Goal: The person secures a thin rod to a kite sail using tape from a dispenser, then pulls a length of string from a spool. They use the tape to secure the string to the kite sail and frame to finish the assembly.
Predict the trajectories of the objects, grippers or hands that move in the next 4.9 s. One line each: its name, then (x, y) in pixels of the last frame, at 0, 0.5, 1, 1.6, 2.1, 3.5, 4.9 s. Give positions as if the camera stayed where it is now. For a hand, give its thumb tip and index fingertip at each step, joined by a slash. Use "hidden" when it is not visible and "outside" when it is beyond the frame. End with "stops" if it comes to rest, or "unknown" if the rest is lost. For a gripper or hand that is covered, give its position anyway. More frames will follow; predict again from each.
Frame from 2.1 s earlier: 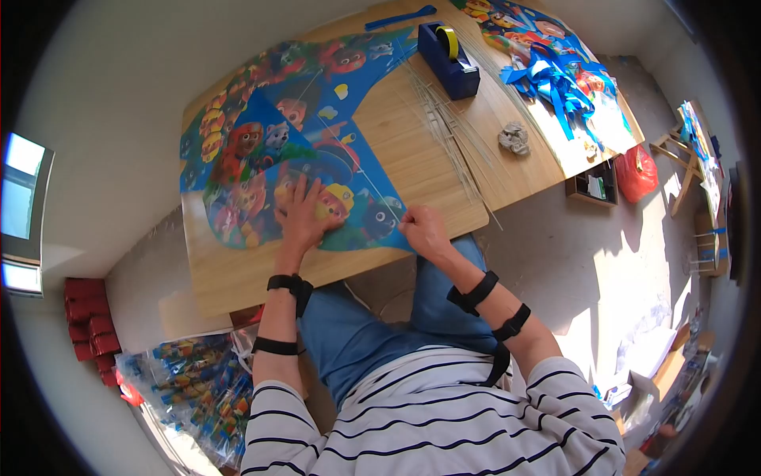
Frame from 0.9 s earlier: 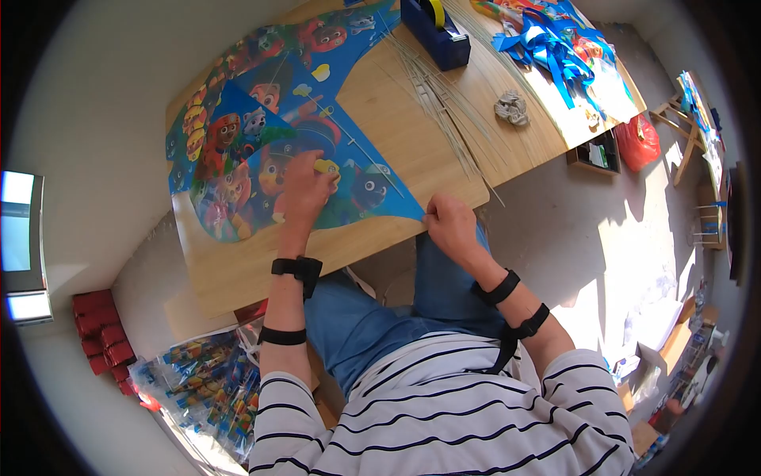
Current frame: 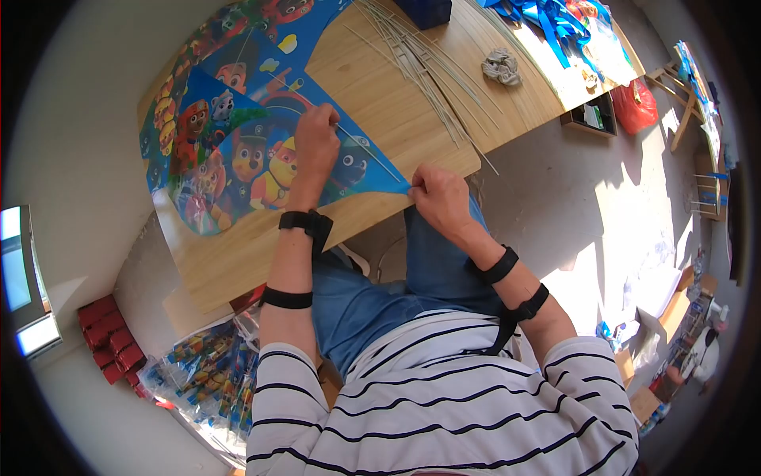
thin white rod: (340, 127) (338, 125) (337, 124) (337, 123) (339, 125) (329, 105) (333, 112)
left hand: (332, 122)/(333, 119) (333, 122)/(332, 118) (331, 120)/(332, 115) (331, 120)/(331, 115) (331, 121)/(332, 115) (323, 106)/(320, 102) (324, 105)/(325, 100)
right hand: (414, 189)/(420, 185) (416, 189)/(420, 186) (415, 189)/(420, 185) (410, 175)/(416, 174) (408, 173)/(413, 173) stops

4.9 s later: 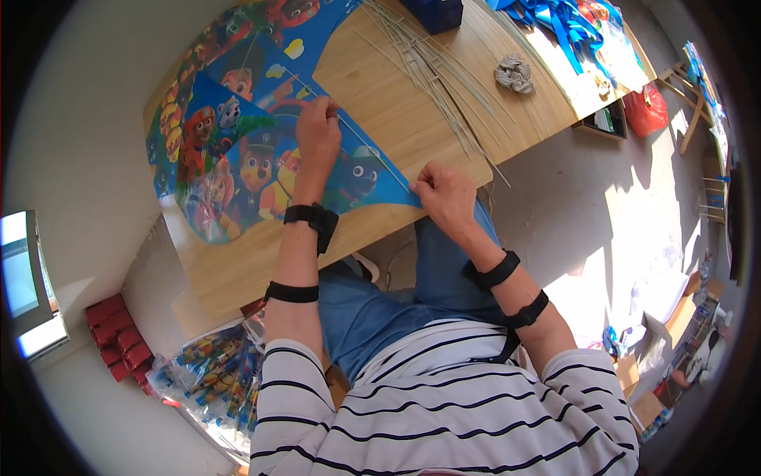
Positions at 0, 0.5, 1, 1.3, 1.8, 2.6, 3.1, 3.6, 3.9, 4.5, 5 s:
thin white rod: hidden hidden hidden hidden hidden (302, 209) (299, 437) (390, 262) (350, 228) (344, 184) (329, 196)
left hand: (332, 114)/(334, 109) (333, 116)/(334, 109) (335, 147)/(329, 138) (358, 172)/(350, 164) unknown
right hand: (415, 184)/(425, 184) (416, 183)/(425, 185) (490, 80)/(493, 78) (490, 83)/(491, 81) (487, 86)/(486, 86) (488, 235)/(496, 236) (484, 285)/(488, 284) (483, 156)/(484, 126) (514, 78)/(515, 71) outside outside

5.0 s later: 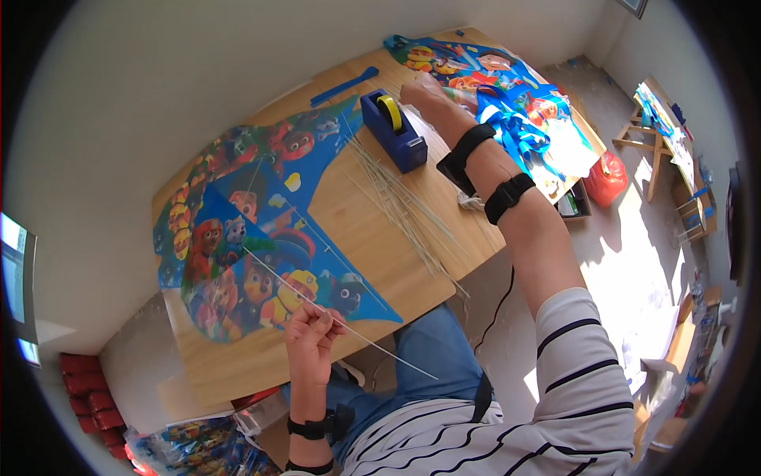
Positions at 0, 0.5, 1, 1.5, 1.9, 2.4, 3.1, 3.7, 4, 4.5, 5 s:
thin white rod: (331, 317) (416, 326) (430, 310) (374, 297) (350, 331) stops
yellow tape roll: (389, 113) (490, 229) (489, 283) (514, 354) (455, 227) (453, 270) (369, 241) (316, 266) (298, 281) (291, 286) (298, 288)
left hand: (326, 315)/(323, 316) (389, 282)/(388, 284) (391, 275)/(391, 275) (351, 262)/(348, 261) (403, 250)/(388, 223) (419, 253)/(445, 247) (351, 266)/(355, 248) (288, 293)/(301, 269) (267, 300)/(290, 283) (259, 299)/(286, 289) (236, 298)/(296, 285)
right hand: (403, 95)/(409, 95) (565, 317)/(567, 318) (526, 219)/(525, 223) (688, 179)/(689, 208) (627, 13)/(654, 55) (661, 19)/(692, 77) (677, 142)/(673, 166) (623, 227)/(618, 233) (605, 234)/(605, 239) (597, 248)/(598, 249) (568, 261)/(567, 262)

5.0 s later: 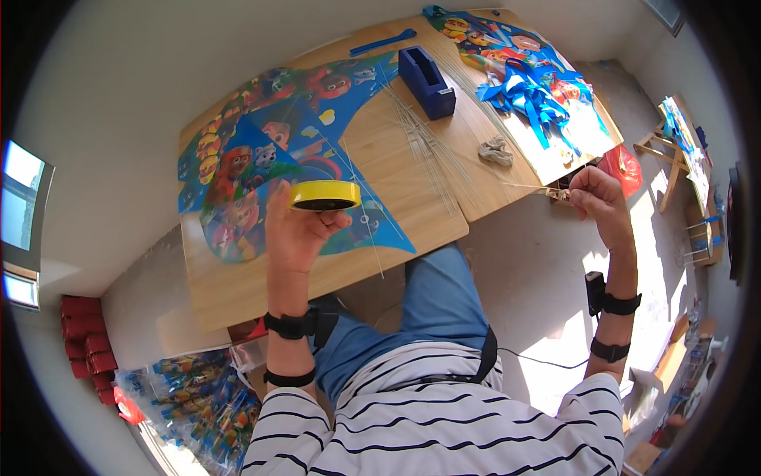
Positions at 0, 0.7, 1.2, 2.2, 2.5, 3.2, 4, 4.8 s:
yellow tape roll: (325, 196) (327, 195) (329, 192) (333, 181) (324, 186) (291, 175) (300, 170) (307, 181)
left hand: (271, 182)/(329, 180) (275, 179)/(343, 175) (282, 178)/(347, 168) (296, 175)/(348, 162) (294, 185)/(344, 175) (276, 186)/(291, 176) (290, 180)/(306, 170) (288, 184)/(304, 179)
right hand: (575, 194)/(575, 194) (552, 210)/(553, 211) (533, 224)/(533, 225) (444, 235)/(444, 238) (438, 238)/(438, 241) (491, 260)/(492, 264) (453, 279)/(453, 280) (551, 249)/(550, 252)

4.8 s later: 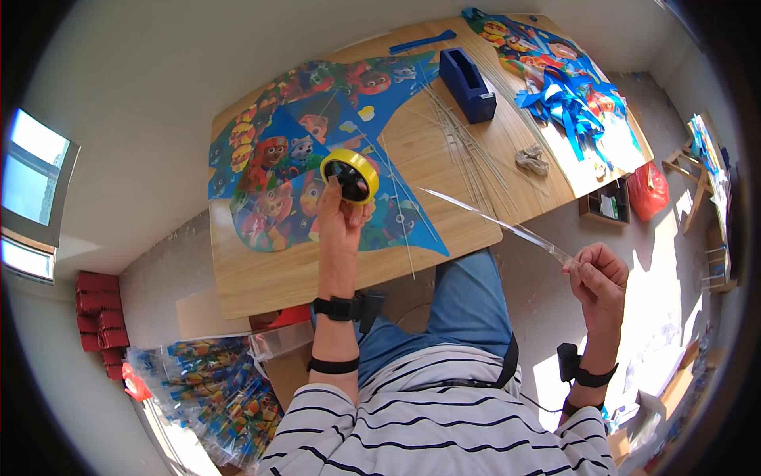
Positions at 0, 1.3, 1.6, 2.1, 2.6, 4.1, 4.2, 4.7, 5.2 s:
yellow tape roll: (350, 177) (359, 163) (356, 161) (375, 159) (385, 159) (440, 182) (438, 185) (437, 192) (434, 194)
left hand: (330, 178)/(346, 174) (351, 171)/(367, 166) (348, 166)/(363, 163) (364, 168)/(380, 161) (370, 163)/(391, 158) (420, 173)/(444, 169) (419, 174)/(448, 177) (416, 181)/(446, 189) (425, 187)/(449, 194)
right hand: (586, 264)/(584, 267) (484, 287)/(483, 289) (493, 297)/(492, 299) (467, 284)/(468, 286) (457, 283)/(456, 285) (470, 179)/(434, 135) (465, 177)/(426, 134) (462, 205)/(441, 104) (459, 214)/(429, 143)

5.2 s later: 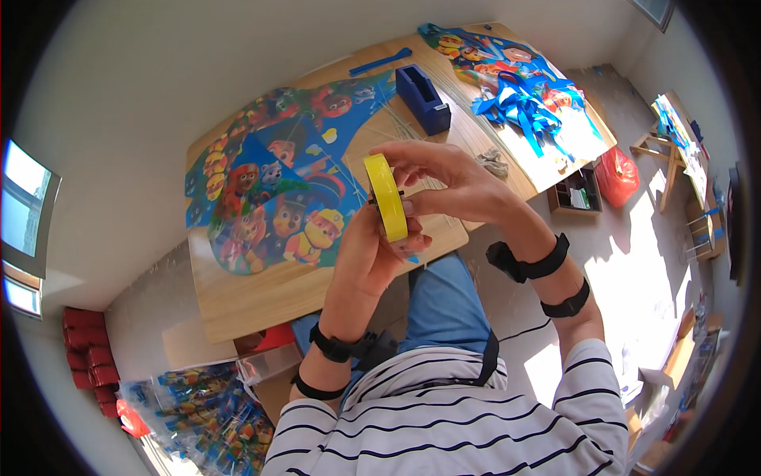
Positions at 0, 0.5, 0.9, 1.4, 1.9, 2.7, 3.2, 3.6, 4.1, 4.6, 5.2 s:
yellow tape roll: (385, 198) (373, 204) (386, 183) (428, 127) (449, 108) (456, 110) (465, 119) (470, 118) (471, 117) (432, 221) (406, 309)
left hand: (378, 193)/(400, 196) (369, 203)/(402, 201) (365, 188)/(410, 196) (389, 255)/(399, 252) (366, 275)/(374, 274) (361, 320)/(358, 316) (330, 329)/(331, 326) (315, 311)/(326, 306) (325, 303)/(329, 302) (146, 249)/(164, 264) (240, 86)/(252, 84)
right hand: (408, 211)/(375, 152) (397, 214)/(370, 157) (404, 195)/(383, 140) (444, 138)/(430, 95) (462, 113)/(452, 85) (464, 123)/(467, 79) (473, 131)/(478, 86) (479, 131)/(484, 85) (479, 130)/(490, 85) (445, 230)/(425, 188) (423, 312)/(382, 256)

